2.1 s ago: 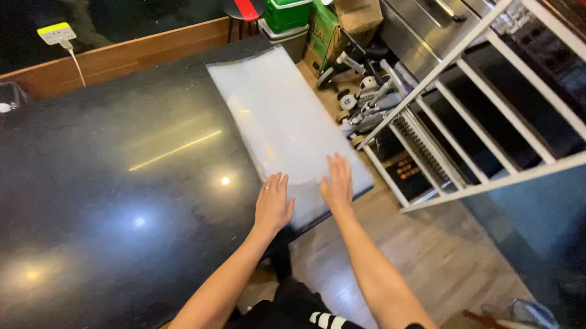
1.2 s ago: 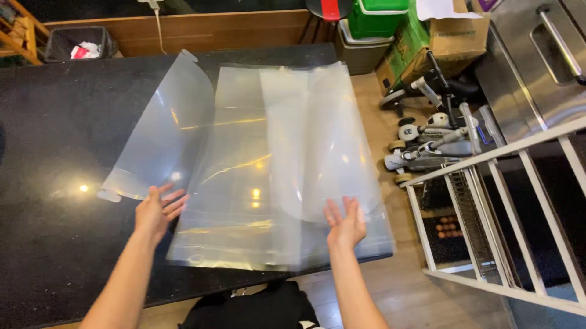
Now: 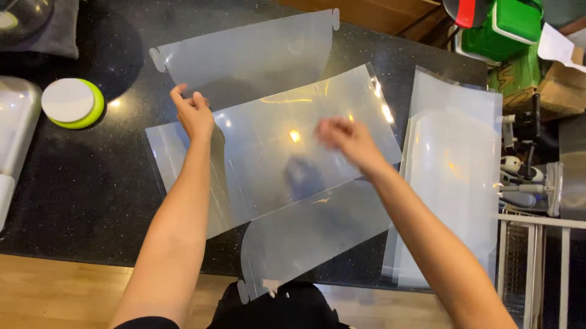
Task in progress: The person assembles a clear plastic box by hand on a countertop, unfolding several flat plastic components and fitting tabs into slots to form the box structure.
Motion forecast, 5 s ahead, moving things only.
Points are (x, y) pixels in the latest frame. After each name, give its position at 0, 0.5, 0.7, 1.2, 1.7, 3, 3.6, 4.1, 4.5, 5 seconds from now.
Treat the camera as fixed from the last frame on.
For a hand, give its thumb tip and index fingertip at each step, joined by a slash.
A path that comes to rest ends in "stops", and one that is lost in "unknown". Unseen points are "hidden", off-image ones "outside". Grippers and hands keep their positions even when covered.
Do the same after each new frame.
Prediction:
clear plastic box blank with flaps: (279, 151) (277, 154) (286, 156) (281, 174) (285, 162) (287, 161) (291, 166) (286, 168) (292, 169) (289, 161)
left hand: (197, 94)/(185, 86) (198, 78)/(196, 80) (213, 77)/(204, 74) (224, 86)/(217, 59) (265, 77)/(231, 54) (289, 227)/(272, 172) (284, 233)/(267, 176) (184, 184)/(138, 183) (230, 153)/(228, 141) (277, 144)/(240, 111)
right hand: (324, 126)/(319, 126) (322, 61)/(346, 60) (329, 61)/(361, 56) (328, 84)/(324, 61) (296, 83)/(318, 54) (386, 138)/(397, 139) (304, 163)/(332, 130) (301, 163)/(331, 133) (302, 164)/(332, 134) (299, 157)/(328, 126)

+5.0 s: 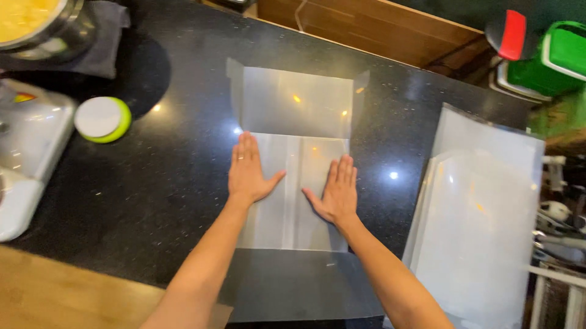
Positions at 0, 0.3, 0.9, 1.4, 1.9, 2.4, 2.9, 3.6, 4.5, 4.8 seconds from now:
clear plastic box blank with flaps: (295, 190) (291, 194) (290, 194) (287, 193) (295, 200) (294, 155) (300, 151) (301, 147) (298, 136) (298, 141)
left hand: (284, 172)/(250, 136) (287, 175)/(252, 139) (283, 192)/(247, 158) (279, 236)/(251, 189) (248, 248)/(228, 217) (210, 179)/(218, 182) (224, 252)/(199, 245) (236, 245)/(214, 218) (273, 242)/(248, 201) (274, 263)/(250, 200)
right hand: (306, 187)/(341, 158) (308, 178)/(343, 151) (314, 243)/(341, 213) (305, 244)/(340, 209) (327, 249)/(350, 225) (372, 190)/(366, 184) (365, 253)/(370, 249) (357, 245)/(368, 226) (317, 242)/(334, 208) (314, 252)/(337, 201)

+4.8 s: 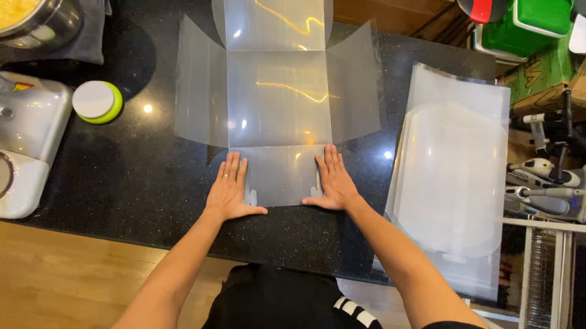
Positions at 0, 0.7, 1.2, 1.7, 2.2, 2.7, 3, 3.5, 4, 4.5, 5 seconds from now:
clear plastic box blank with flaps: (278, 98) (278, 99) (280, 108) (288, 121) stops
left hand: (266, 213)/(240, 158) (208, 194)/(211, 194) (259, 179)/(247, 165) (360, 172)/(349, 167) (357, 175)/(350, 176) (358, 179)/(350, 178) (355, 178)/(351, 175) (355, 181)/(349, 175) (358, 183)/(352, 179) (356, 185)/(351, 180) (354, 186)/(348, 183)
right hand: (303, 200)/(321, 153) (348, 188)/(345, 183) (379, 130)/(389, 132) (365, 157)/(359, 159) (363, 165)/(360, 167) (362, 168)/(358, 172) (364, 171)/(360, 172) (364, 173)/(359, 175) (365, 175)/(361, 175) (365, 181)/(364, 175) (361, 184)/(368, 185)

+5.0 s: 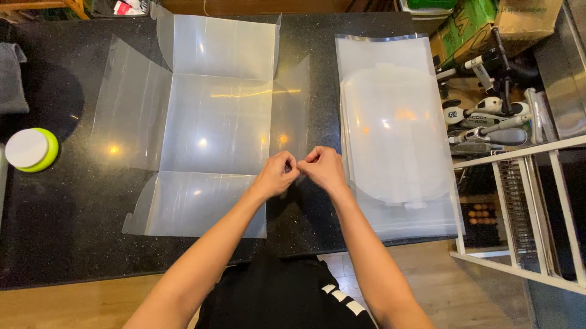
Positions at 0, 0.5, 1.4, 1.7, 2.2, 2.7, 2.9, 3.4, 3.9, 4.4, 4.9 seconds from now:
clear plastic box blank with flaps: (218, 124) (219, 124) (216, 126) (216, 126) (219, 128) (212, 130) (211, 131) (209, 141) (207, 146) (210, 148) (210, 150)
thin clear protective film: hidden (299, 152) (296, 144) (296, 142) (285, 138) (281, 140) (284, 141) (287, 148) (286, 156) (289, 160) (283, 150)
left hand: (298, 168)/(292, 167) (293, 162)/(292, 156) (292, 169)/(298, 147) (289, 166)/(297, 144) (264, 159)/(271, 142) (259, 149)/(270, 149) (268, 149)/(273, 154) (279, 154)/(274, 154) (277, 154)/(284, 154) (295, 160)/(286, 157) (287, 149)/(282, 142)
right hand: (301, 164)/(308, 163) (303, 158)/(314, 165) (302, 154)/(313, 162) (296, 146)/(305, 149) (305, 154)/(308, 161) (291, 169)/(298, 178) (290, 174)/(292, 182) (297, 146)/(301, 153) (290, 174)/(292, 183) (296, 164)/(295, 181) (296, 171)/(300, 186)

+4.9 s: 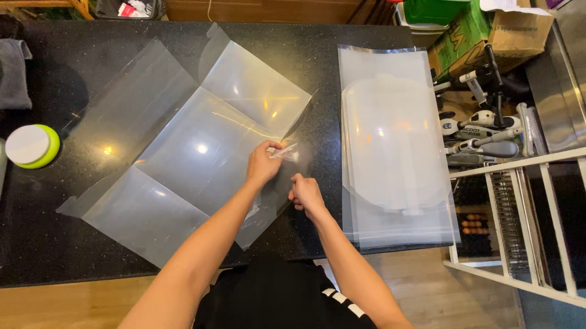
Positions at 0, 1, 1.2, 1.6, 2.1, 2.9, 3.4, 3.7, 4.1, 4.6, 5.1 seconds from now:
clear plastic box blank with flaps: (209, 154) (203, 151) (205, 150) (207, 155) (212, 148) (214, 149) (217, 144) (225, 138) (220, 144) (215, 145) (212, 145)
thin clear protective film: (282, 155) (254, 175) (252, 174) (253, 173) (252, 177) (249, 180) (264, 183) (277, 186) (276, 176) (265, 186) (243, 186)
left hand: (285, 155)/(281, 148) (242, 143)/(251, 148) (238, 145)/(243, 151) (234, 149)/(242, 157) (237, 147)/(244, 155) (244, 152)/(252, 163) (297, 152)/(311, 112) (321, 129)/(327, 114) (324, 131)/(313, 127) (299, 117)/(285, 103) (259, 80)/(255, 83)
right hand: (294, 177)/(297, 192) (268, 144)/(273, 141) (275, 129)/(271, 129) (309, 123)/(299, 119) (324, 109)/(324, 111) (340, 134)/(336, 130) (332, 120)/(325, 117) (321, 121)/(311, 103) (328, 135)/(330, 135) (321, 136)/(323, 134) (299, 176)/(301, 176)

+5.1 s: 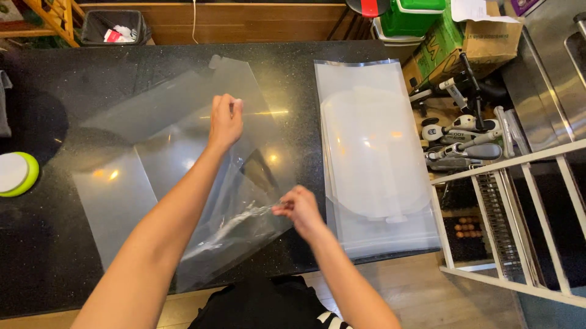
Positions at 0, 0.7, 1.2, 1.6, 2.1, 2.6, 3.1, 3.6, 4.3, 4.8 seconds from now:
clear plastic box blank with flaps: (197, 169) (205, 160) (201, 162) (204, 165) (203, 166) (205, 164) (208, 162) (209, 160) (195, 166) (192, 168)
thin clear protective film: (229, 208) (191, 212) (192, 207) (194, 210) (197, 206) (200, 204) (195, 201) (196, 201) (187, 208) (218, 199)
left hand: (242, 104)/(239, 106) (273, 161)/(283, 155) (285, 164)/(284, 159) (280, 155)/(279, 149) (257, 136)/(259, 138) (280, 152)/(279, 148) (281, 151)/(281, 148) (273, 151)/(276, 149) (238, 135)/(247, 145) (239, 141)/(234, 143)
right hand: (286, 196)/(288, 195) (281, 169)/(302, 154) (287, 174)/(294, 179) (298, 166)/(296, 175) (303, 179)/(304, 185) (291, 146)/(300, 137) (307, 125)/(308, 127) (322, 127)/(317, 127) (276, 136)/(272, 136) (266, 129)/(264, 123)

